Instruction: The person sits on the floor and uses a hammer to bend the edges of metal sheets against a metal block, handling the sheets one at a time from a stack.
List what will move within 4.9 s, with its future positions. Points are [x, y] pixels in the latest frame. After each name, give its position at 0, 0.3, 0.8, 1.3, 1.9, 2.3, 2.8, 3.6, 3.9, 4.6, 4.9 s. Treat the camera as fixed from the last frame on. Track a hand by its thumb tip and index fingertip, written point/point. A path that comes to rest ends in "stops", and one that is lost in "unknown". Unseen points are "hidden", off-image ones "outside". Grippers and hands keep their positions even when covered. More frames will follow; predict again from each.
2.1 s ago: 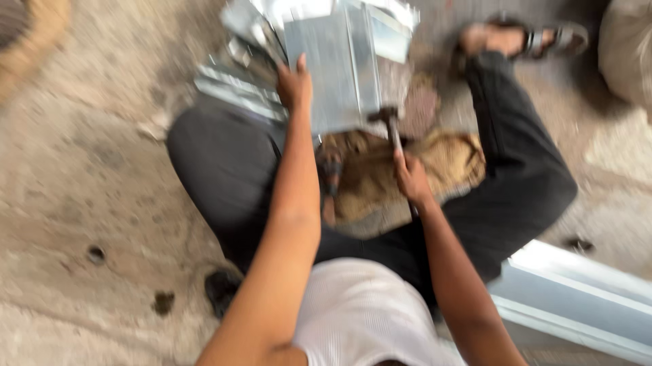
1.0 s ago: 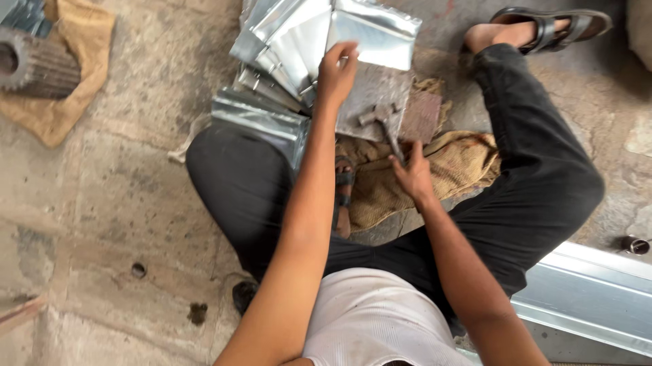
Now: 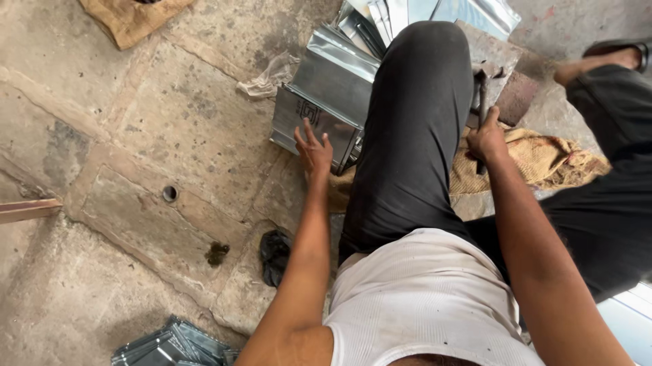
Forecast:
metal hammer: [482, 107] [482, 103] [478, 123] [489, 122] [489, 122] [489, 122] [489, 122] [457, 91] [464, 89] outside [462, 102]
galvanized metal sheet with printed logo: [314, 127] [307, 128] [304, 136] [283, 125] outside outside [493, 58] [395, 33] [416, 37] [430, 45] [429, 47]
left hand: [324, 133]/[301, 119] [299, 150]/[294, 157] [293, 148]/[291, 154] [277, 135]/[282, 138] outside [464, 9]/[437, 11] [463, 40]/[434, 24] [383, 25]/[356, 26] [402, 18]/[378, 11] [411, 24]/[383, 24] [412, 23]/[387, 20]
right hand: [477, 131]/[497, 107] [467, 134]/[489, 108] [464, 136]/[481, 119] [558, 59]/[560, 40] [486, 31]/[457, 38] [558, 26]/[547, 17] [549, 62]/[542, 49] [450, 108]/[452, 108] [467, 116]/[461, 126] [611, 129]/[571, 119] [467, 134]/[468, 138]

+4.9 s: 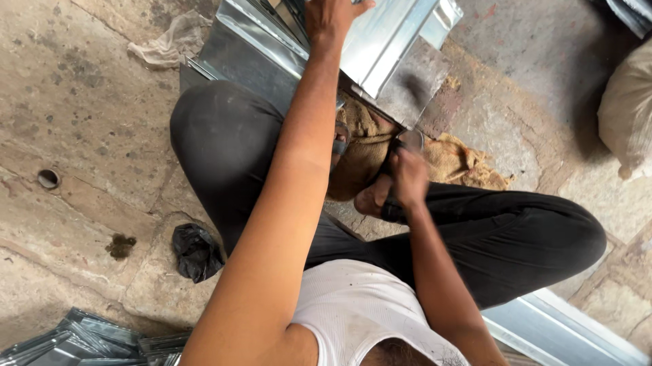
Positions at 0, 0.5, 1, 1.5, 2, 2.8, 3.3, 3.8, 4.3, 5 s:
metal hammer: [410, 122] [611, 213] [634, 191] [501, 85] [431, 112] [427, 101] [605, 208] outside [492, 88] [525, 86]
galvanized metal sheet with printed logo: [382, 36] [379, 40] [383, 40] [379, 35] [381, 48] [376, 46] [375, 58] [367, 65] stops
left hand: [368, 3]/outside [364, 12]/outside [364, 8]/outside [365, 13]/outside [371, 18]/outside [362, 19]/[335, 5] [360, 31]/[333, 18] [355, 40]/[329, 24] unknown
right hand: [408, 150]/[408, 150] [550, 190]/[524, 160] [582, 195]/[553, 176] [475, 147]/[456, 160] [421, 145]/[414, 159] [425, 133]/[412, 141] [536, 180]/[509, 156] [602, 176]/[589, 149] [472, 140]/[464, 144] [499, 134]/[471, 147]

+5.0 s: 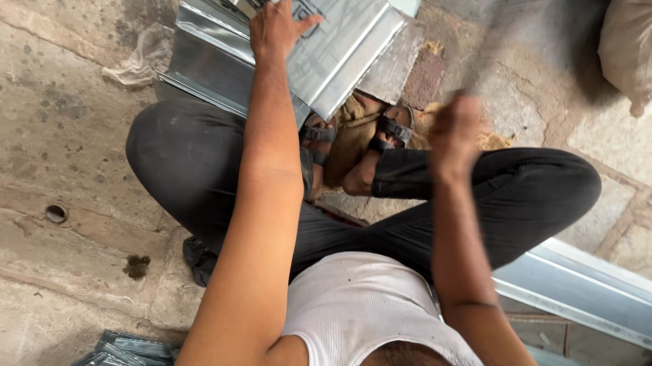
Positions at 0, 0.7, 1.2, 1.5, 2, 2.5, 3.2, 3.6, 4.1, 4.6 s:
metal hammer: [487, 51] [529, 50] [424, 52] [467, 43] [590, 90] [527, 39] [599, 100] [440, 53] [403, 77] [476, 70]
galvanized metal sheet with printed logo: [334, 49] [333, 52] [336, 49] [341, 44] [335, 43] [342, 41] [346, 40] [348, 42] [342, 43] [345, 36]
left hand: [320, 22]/outside [316, 24]/[286, 19] [317, 22]/[285, 14] [320, 23]/outside [318, 45]/outside [323, 43]/[299, 6] [330, 52]/[300, 3] [331, 52]/outside [331, 51]/[308, 4] [337, 42]/[308, 26]
right hand: [473, 105]/[447, 122] [504, 93]/[472, 101] [428, 82]/[416, 100] [443, 89]/[429, 103] [530, 111]/[499, 99] [502, 93]/[473, 99] [560, 128]/[517, 108] [442, 97]/[425, 109] [411, 115]/[404, 128] [430, 115]/[422, 114]

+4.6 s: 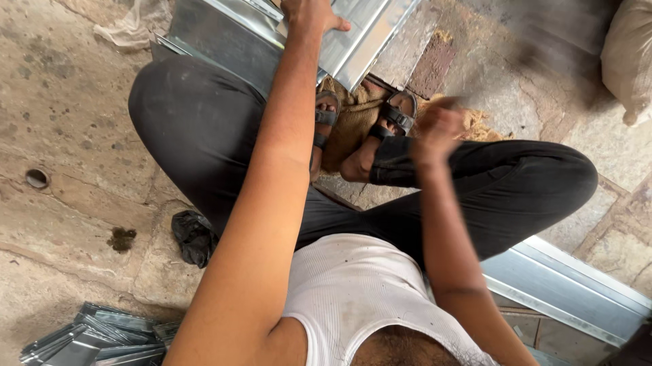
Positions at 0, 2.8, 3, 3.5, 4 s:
metal hammer: [489, 69] [582, 90] [590, 148] [607, 157] [509, 59]
galvanized metal sheet with printed logo: [357, 25] [369, 15] [368, 20] stops
left hand: [349, 31]/[320, 12] [356, 24]/[330, 3] [356, 26]/[331, 6] [355, 19]/[326, 0] [360, 20]/[336, 5]
right hand: [440, 110]/[431, 110] [532, 122]/[510, 118] [511, 142]/[492, 124] [563, 172]/[531, 141] [481, 119]/[457, 131]

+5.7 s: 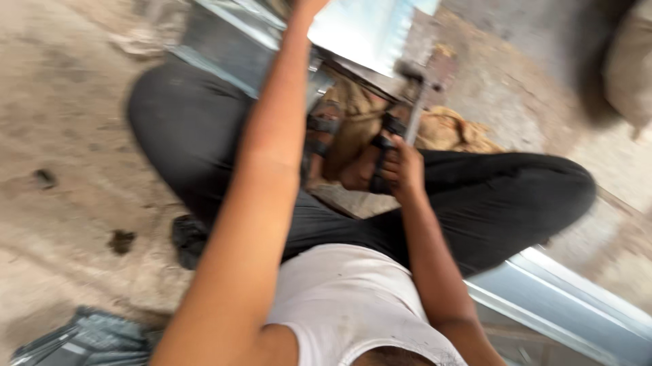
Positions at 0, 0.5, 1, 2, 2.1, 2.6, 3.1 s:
metal hammer: [417, 110] [458, 113] [492, 120] [436, 99] [450, 95] [425, 91] [538, 88]
galvanized metal sheet with printed logo: [362, 25] [385, 27] [411, 29] [364, 23] [364, 23] [362, 29] [384, 32]
right hand: [402, 135]/[401, 147] [451, 135]/[429, 141] [467, 150]/[451, 150] [411, 145]/[408, 146] [419, 145]/[415, 144] [414, 105]/[407, 109] [496, 129]/[484, 109]

